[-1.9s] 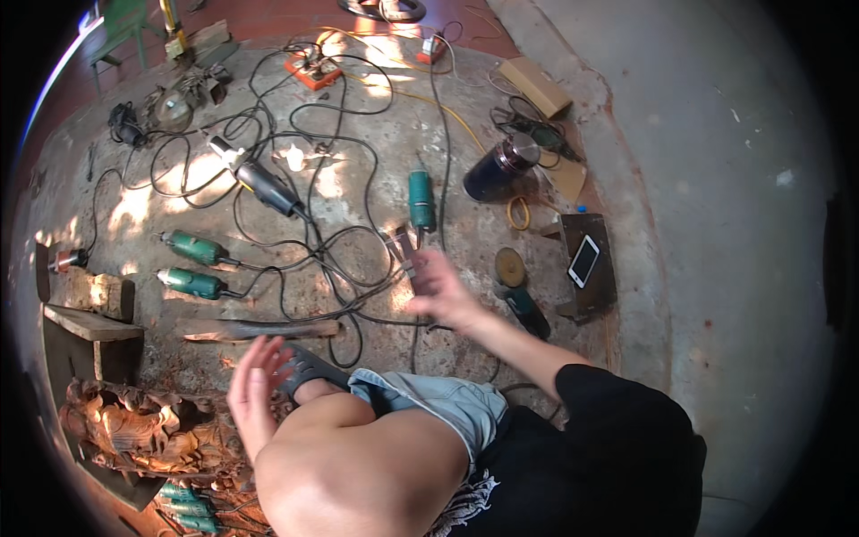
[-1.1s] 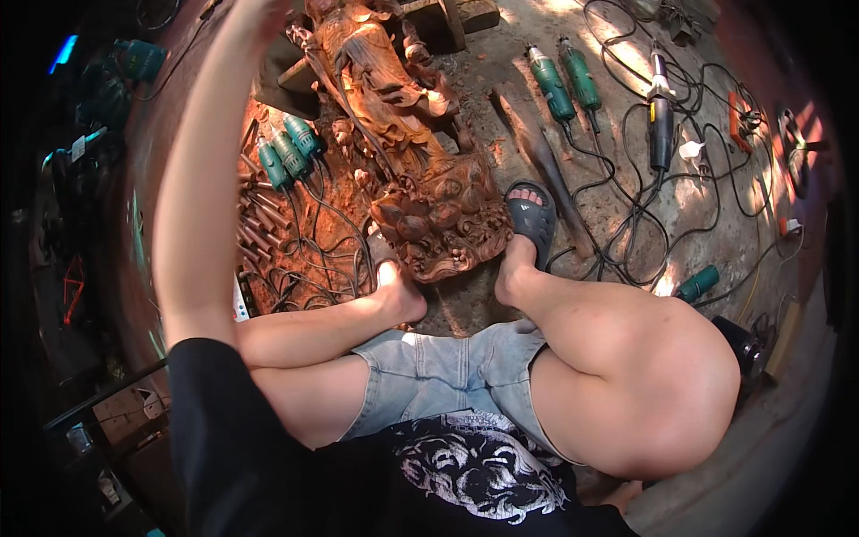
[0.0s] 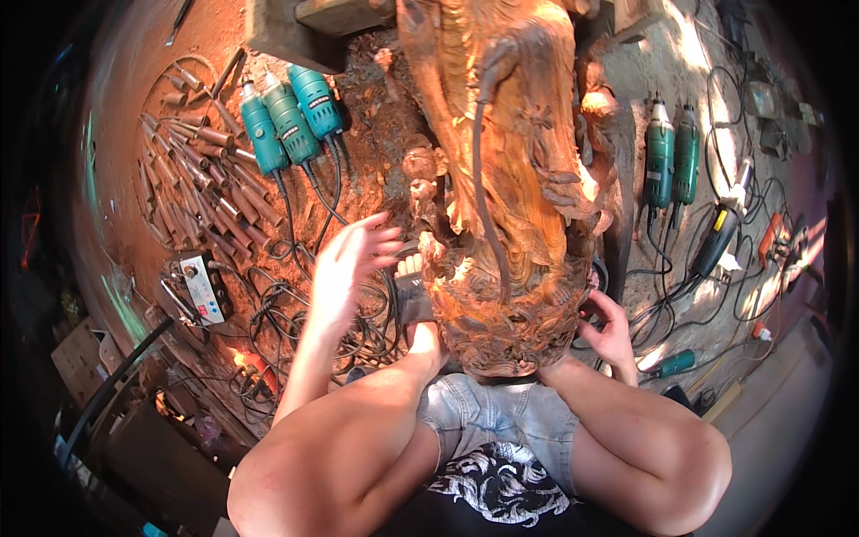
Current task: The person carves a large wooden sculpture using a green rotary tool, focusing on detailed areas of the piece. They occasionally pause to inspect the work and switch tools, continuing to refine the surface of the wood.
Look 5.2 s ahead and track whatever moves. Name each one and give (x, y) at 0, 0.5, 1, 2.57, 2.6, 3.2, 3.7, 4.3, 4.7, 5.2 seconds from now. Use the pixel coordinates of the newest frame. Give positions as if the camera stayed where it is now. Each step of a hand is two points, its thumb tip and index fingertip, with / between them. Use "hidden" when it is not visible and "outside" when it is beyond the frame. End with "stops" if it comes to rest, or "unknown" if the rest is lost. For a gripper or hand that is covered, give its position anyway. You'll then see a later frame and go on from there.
large carved wooden sculpture: (510, 148) (507, 159) (528, 155) (524, 166) (521, 165) (511, 142) (489, 131) (502, 138) stops
left hand: (362, 227)/(384, 216) (423, 197)/(464, 198) (438, 223)/(471, 224) (450, 307)/(441, 236) (448, 304)/(439, 236) (428, 275)/(414, 220) (418, 267)/(400, 214) outside outside outside
right hand: (576, 326)/(580, 289) (555, 339)/(581, 273) (573, 313)/(591, 270) (734, 413)/(732, 385) (735, 442)/(735, 411) outside outside outside outside (656, 497)/(724, 416)

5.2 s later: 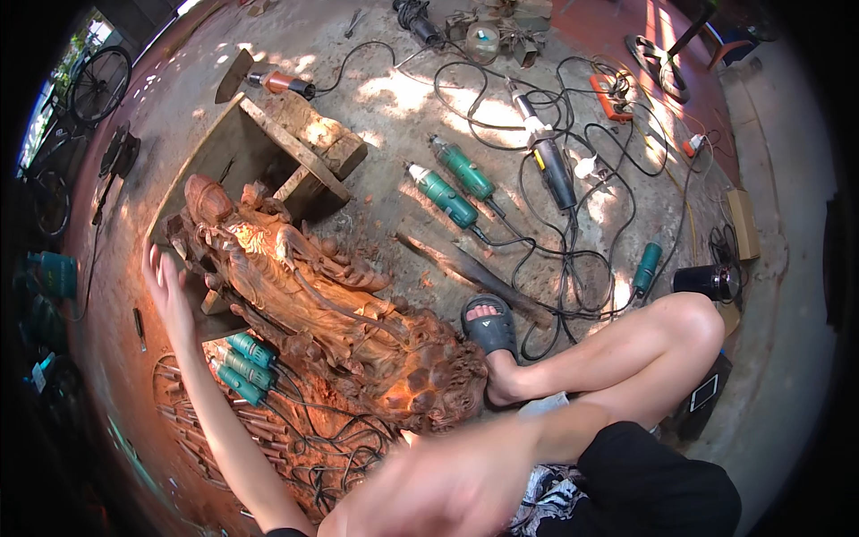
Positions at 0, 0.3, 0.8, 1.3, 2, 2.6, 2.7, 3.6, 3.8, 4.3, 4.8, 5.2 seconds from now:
green rotary tool: (463, 169) (463, 169) (519, 215) (468, 432) (441, 438) (428, 431) (429, 431) (433, 428) (435, 426) (438, 426) (468, 417) (473, 368)
left hand: (166, 255)/(151, 241) (247, 418)/(235, 410) (462, 377)/(476, 352) (456, 409)/(452, 402) (438, 404)/(435, 394) (433, 400)/(424, 389) (434, 402)/(426, 389) (434, 401)/(427, 387) (435, 401)/(428, 387) (435, 400)/(429, 386) (468, 400)/(463, 388) (459, 357)/(457, 346)
right hand: (363, 434)/(325, 369) (447, 180)/(471, 159) (541, 242)/(532, 203) (559, 497)/(514, 431) (459, 490)/(445, 484) (442, 475)/(427, 472) (446, 476)/(430, 473) (451, 480)/(432, 475) (454, 480)/(437, 474) (458, 482)/(441, 474) (544, 404)/(538, 369) (532, 403)/(480, 357)

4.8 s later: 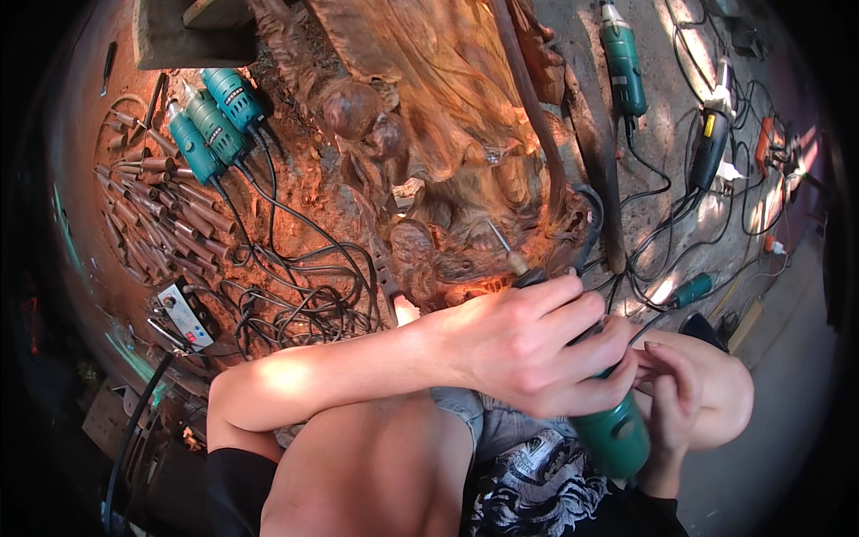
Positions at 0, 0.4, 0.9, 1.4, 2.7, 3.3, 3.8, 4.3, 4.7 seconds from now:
green rotary tool: (591, 389) (640, 324) (651, 302) (642, 301) (633, 314) (630, 311) (631, 313) (651, 349) (651, 399)
left hand: (592, 357)/(612, 348) (628, 298)/(652, 291) (632, 275)/(635, 255) (624, 268)/(633, 254) (608, 279)/(624, 262) (607, 274)/(624, 260) (593, 288)/(629, 261) (624, 312)/(660, 294) (633, 366)/(674, 360)
right hand: (639, 403)/(639, 348) (640, 401)/(657, 324) (657, 377)/(666, 285) (657, 373)/(664, 280) (642, 386)/(649, 296) (648, 383)/(648, 290) (647, 387)/(648, 291) (660, 419)/(674, 324) (685, 444)/(708, 429)

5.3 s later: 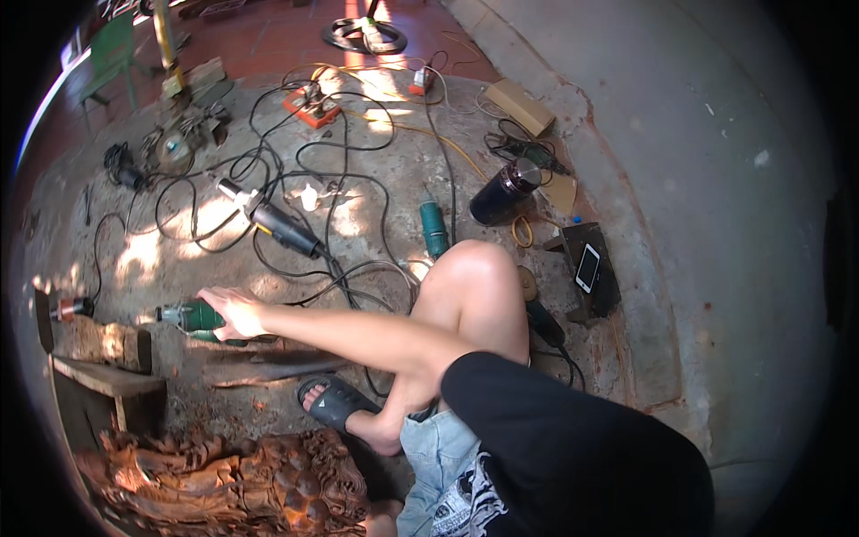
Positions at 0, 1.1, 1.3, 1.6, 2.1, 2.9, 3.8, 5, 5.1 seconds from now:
long dark wooden stick: (275, 369) (275, 369) (275, 369) (275, 369) (275, 369) (210, 356) (213, 373) stops
left hand: outside outside/(280, 536) (293, 527)/(274, 521) (293, 532)/(273, 524) (305, 536)/(279, 527) outside outside outside outside
right hand: (216, 336)/(201, 297) (252, 246)/(227, 246) (284, 213)/(250, 212) (326, 285)/(295, 270) (280, 351)/(272, 340) (273, 356)/(264, 344) (316, 378)/(314, 376) stops

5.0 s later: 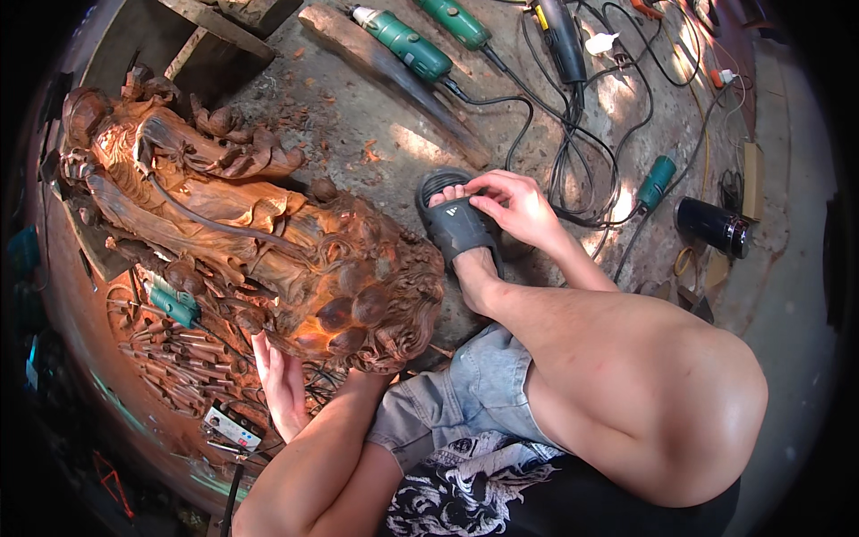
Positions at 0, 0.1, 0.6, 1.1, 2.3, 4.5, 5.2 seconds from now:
left hand: (272, 350)/(255, 322) (272, 349)/(253, 318) (270, 350)/(254, 320) (266, 350)/(254, 324) (264, 351)/(257, 321) (257, 334)/(207, 254) (197, 325)/(174, 258)
right hand: (475, 200)/(470, 187) (473, 192)/(467, 182) (456, 192)/(454, 186) (460, 189)/(456, 182) (473, 186)/(454, 189) (343, 304)/(247, 336) (343, 258)/(238, 291)

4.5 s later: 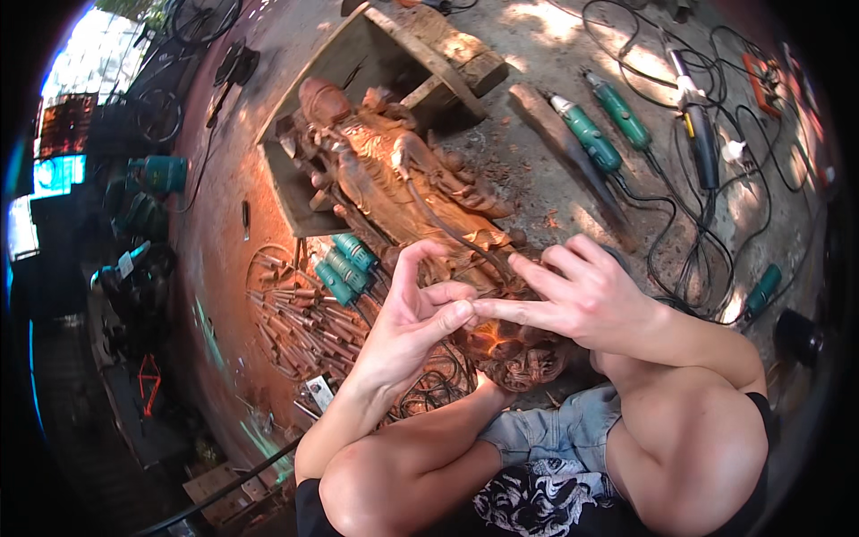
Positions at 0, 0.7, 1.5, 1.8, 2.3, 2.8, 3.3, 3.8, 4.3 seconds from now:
left hand: (469, 305)/(438, 245) (428, 285)/(411, 238) (460, 291)/(427, 237) (452, 297)/(444, 257) (464, 286)/(469, 285) (463, 286)/(470, 283) (478, 280)/(471, 279) (407, 260)/(428, 282) (326, 282)/(359, 299)
right hand: (528, 308)/(468, 302) (536, 279)/(467, 274) (522, 300)/(464, 286) (523, 308)/(491, 262) (495, 284)/(475, 281) (494, 279)/(476, 280) (481, 278)/(479, 274) (509, 252)/(507, 262) (567, 249)/(556, 253)

